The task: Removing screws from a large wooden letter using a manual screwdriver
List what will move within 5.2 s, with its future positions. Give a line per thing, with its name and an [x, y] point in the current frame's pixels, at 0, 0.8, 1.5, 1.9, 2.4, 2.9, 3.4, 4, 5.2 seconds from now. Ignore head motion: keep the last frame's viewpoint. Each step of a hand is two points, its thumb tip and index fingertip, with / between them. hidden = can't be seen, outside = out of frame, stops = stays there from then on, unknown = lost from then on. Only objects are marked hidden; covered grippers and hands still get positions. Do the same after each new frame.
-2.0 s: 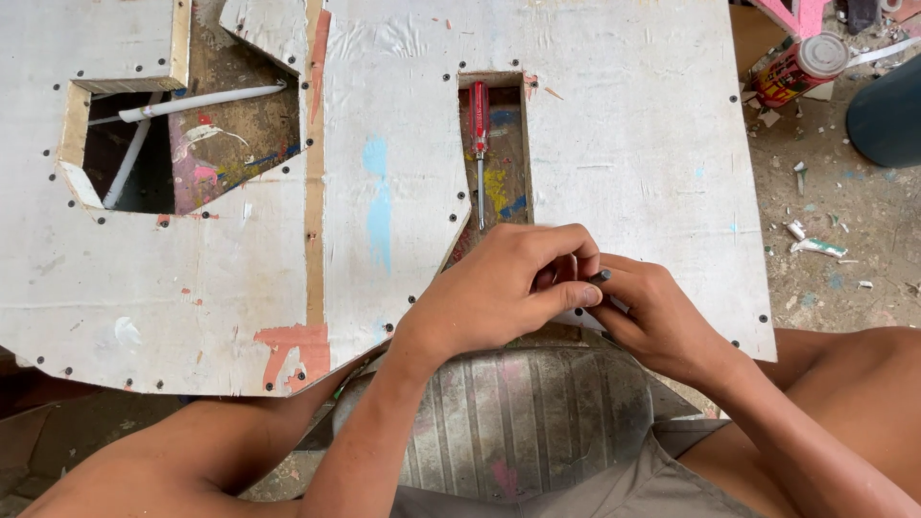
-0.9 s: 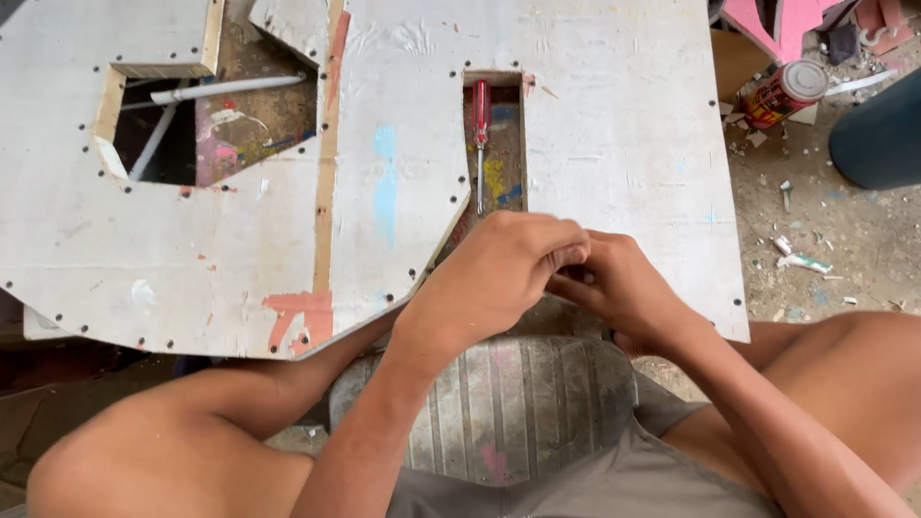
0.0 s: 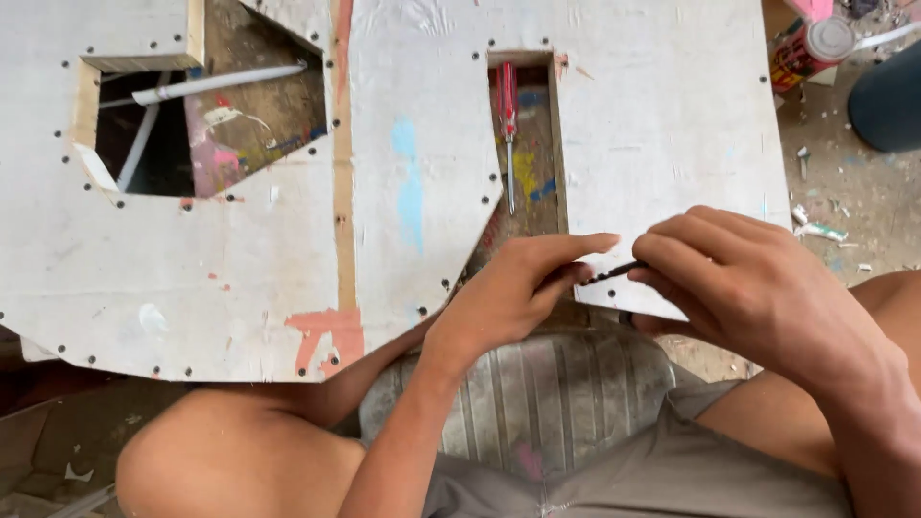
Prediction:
black metal drill bit: [613, 272] [635, 291] [608, 281] [594, 279] [587, 283] [591, 282] hidden hidden hidden
left hand: [588, 272]/[622, 238] [573, 287]/[608, 274] [597, 295]/[606, 258] [572, 294]/[538, 279] [575, 298]/[540, 290] [572, 303]/[554, 305] [573, 311]/[559, 296] [578, 302]/[564, 294] [582, 294]/[576, 275]
right hand: [636, 278]/[645, 258] [639, 307]/[651, 271] [664, 278]/[629, 282] [660, 283]/[640, 299] [599, 288]/[644, 295] [656, 293]/[639, 293] [596, 275]/[614, 287] [614, 283]/[631, 298] [592, 298]/[622, 294]

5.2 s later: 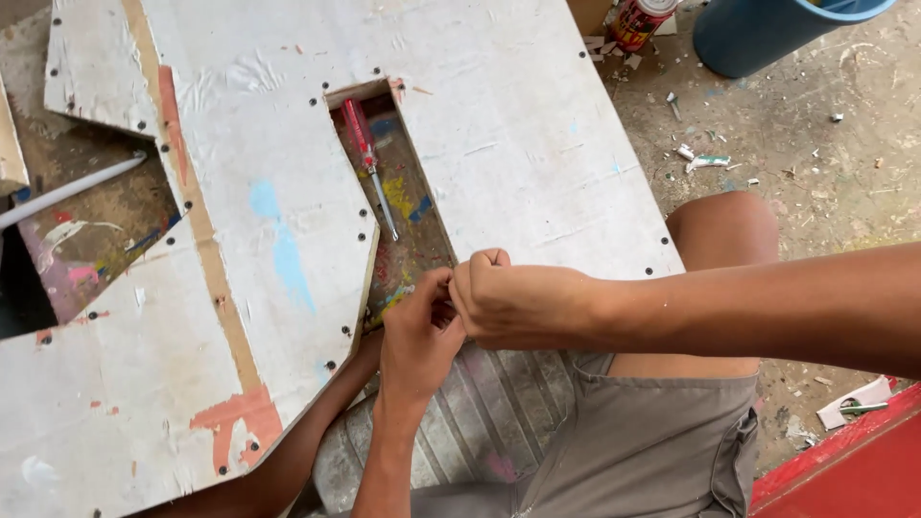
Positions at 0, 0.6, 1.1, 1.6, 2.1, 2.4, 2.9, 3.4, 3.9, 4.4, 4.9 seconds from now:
black metal drill bit: hidden hidden hidden [499, 238] [494, 271] hidden hidden hidden hidden hidden hidden
left hand: [474, 299]/[462, 283] [463, 303]/[454, 316] [449, 307]/[438, 322] [448, 298]/[457, 316] [459, 314]/[462, 295] [316, 263]/[241, 245] [423, 281]/[360, 228] [449, 292]/[447, 276] [462, 355]/[482, 363] [468, 308]/[475, 300] [437, 278]/[447, 282]
right hand: [485, 299]/[510, 288] [487, 290]/[492, 312] [498, 311]/[476, 309] [496, 276]/[520, 275] [503, 295]/[499, 331] [490, 297]/[504, 327] [491, 294]/[500, 319] [504, 297]/[513, 330] [489, 306]/[504, 333] [472, 281]/[482, 284] [510, 285]/[509, 292]

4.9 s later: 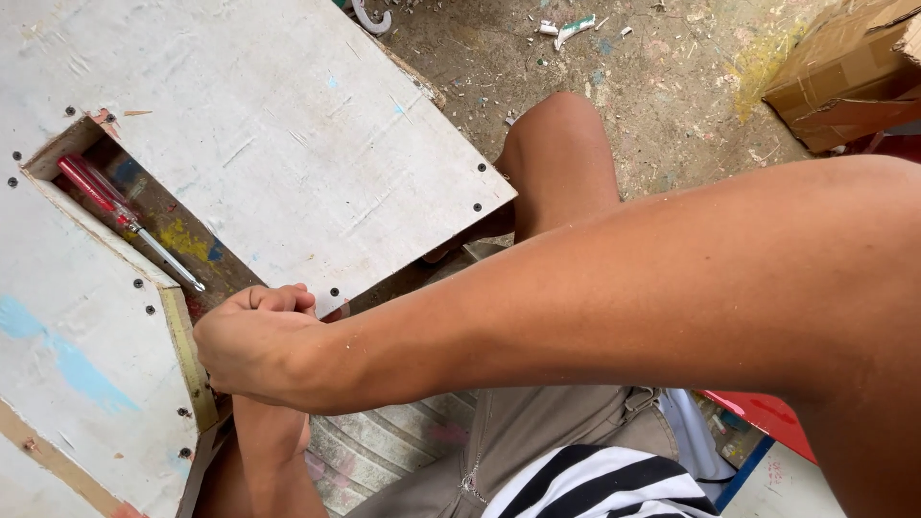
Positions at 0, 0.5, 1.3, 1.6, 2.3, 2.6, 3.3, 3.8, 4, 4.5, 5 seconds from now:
black metal drill bit: hidden hidden hidden hidden [247, 331] [244, 332] [235, 336] [224, 333] [219, 331] [208, 328] [178, 355]
left hand: [277, 306]/[284, 309] [304, 346]/[325, 351] [280, 312]/[284, 332] [277, 315]/[277, 307] [253, 339]/[232, 299] [261, 319]/[236, 297] [208, 321]/[271, 319] [262, 333]/[280, 319] [226, 340]/[285, 318] [227, 331]/[222, 311] [160, 393]/[182, 301]
right hand: [337, 289]/[344, 295] [323, 352]/[274, 308] [238, 305]/[256, 316] [234, 296]/[247, 313] [235, 288]/[262, 302] [231, 292]/[313, 273] [235, 291]/[261, 291] [239, 317]/[346, 293] [253, 313]/[354, 297] [303, 298]/[343, 337] [351, 436]/[388, 426]

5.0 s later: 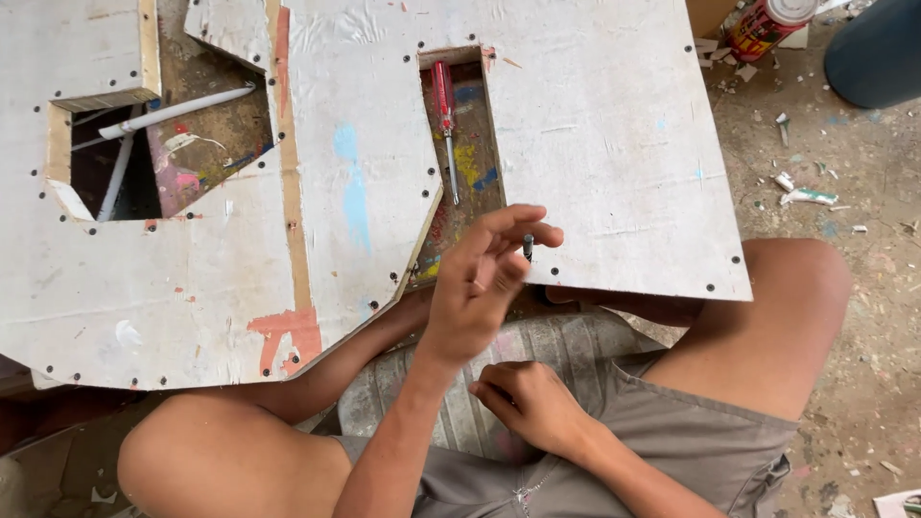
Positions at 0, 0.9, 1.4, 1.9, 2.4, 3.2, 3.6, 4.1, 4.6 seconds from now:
left hand: [521, 264]/[540, 214] [529, 233]/[550, 235] [524, 230]/[562, 250] [502, 228]/[525, 233] [555, 265]/[533, 254] [557, 184]/[564, 239] [561, 187]/[578, 244] [542, 219]/[520, 259] [515, 224]/[520, 278]
right hand: [474, 388]/[505, 402] [575, 258]/[583, 234] [556, 251]/[570, 226] [557, 252]/[569, 226] [556, 252]/[569, 226] [558, 249]/[573, 227] [563, 245]/[576, 227] [566, 244]/[577, 225] [570, 242]/[578, 222]

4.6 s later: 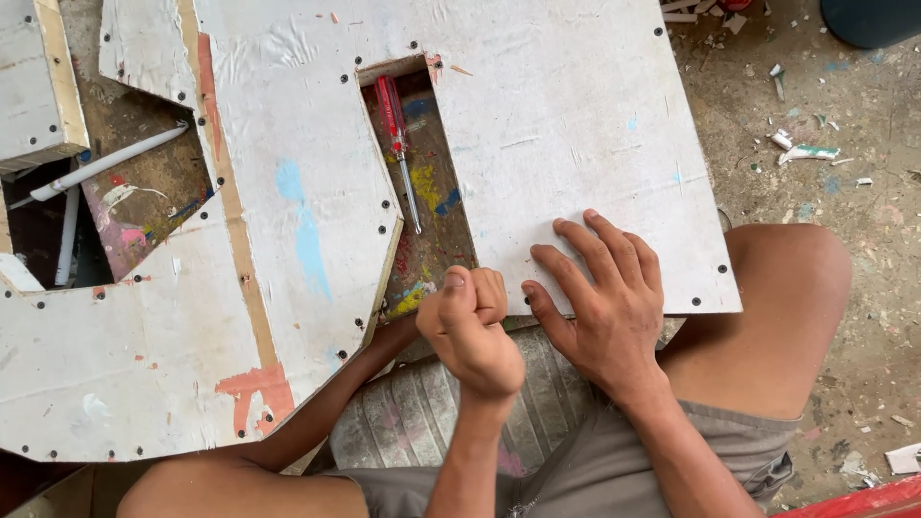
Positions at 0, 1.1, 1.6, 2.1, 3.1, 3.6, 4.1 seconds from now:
left hand: [459, 277]/[473, 330] [515, 293]/[514, 351] [488, 285]/[503, 325] [478, 297]/[491, 286] [490, 328]/[464, 275] [490, 324]/[466, 264] [490, 334]/[464, 274]
right hand: [530, 274]/[538, 250] [530, 278]/[535, 251] [532, 290]/[535, 266] [530, 308]/[517, 299] [541, 283]/[549, 300] [498, 282]/[518, 326] [519, 279]/[544, 295]

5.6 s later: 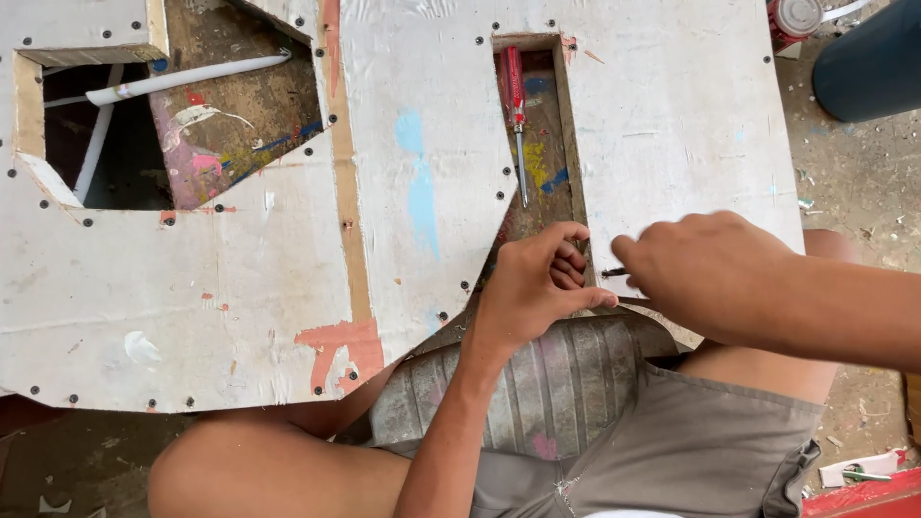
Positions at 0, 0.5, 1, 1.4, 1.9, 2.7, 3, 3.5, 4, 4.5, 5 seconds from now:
black metal drill bit: [616, 272] [611, 272] [606, 273] [603, 273] [603, 277] [607, 272] [610, 272] [626, 265] [644, 257] [713, 177] [717, 178]
left hand: [614, 305]/[591, 246] [601, 290]/[587, 244] [601, 289]/[585, 239] [610, 296]/[584, 242] [611, 310]/[588, 262] [611, 301]/[587, 246] [603, 299]/[587, 241] [606, 302]/[586, 243] [611, 308]/[593, 237] [604, 288]/[590, 228] [633, 278]/[593, 238]
right hand: [667, 275]/[654, 273] [635, 270]/[649, 272] [638, 285]/[660, 304] [620, 268]/[638, 294] [644, 258]/[679, 278] [623, 264]/[654, 281] [612, 281]/[647, 280] [644, 284]/[662, 302] [626, 245]/[678, 283] [733, 178]/[703, 219] [744, 178]/[707, 215]

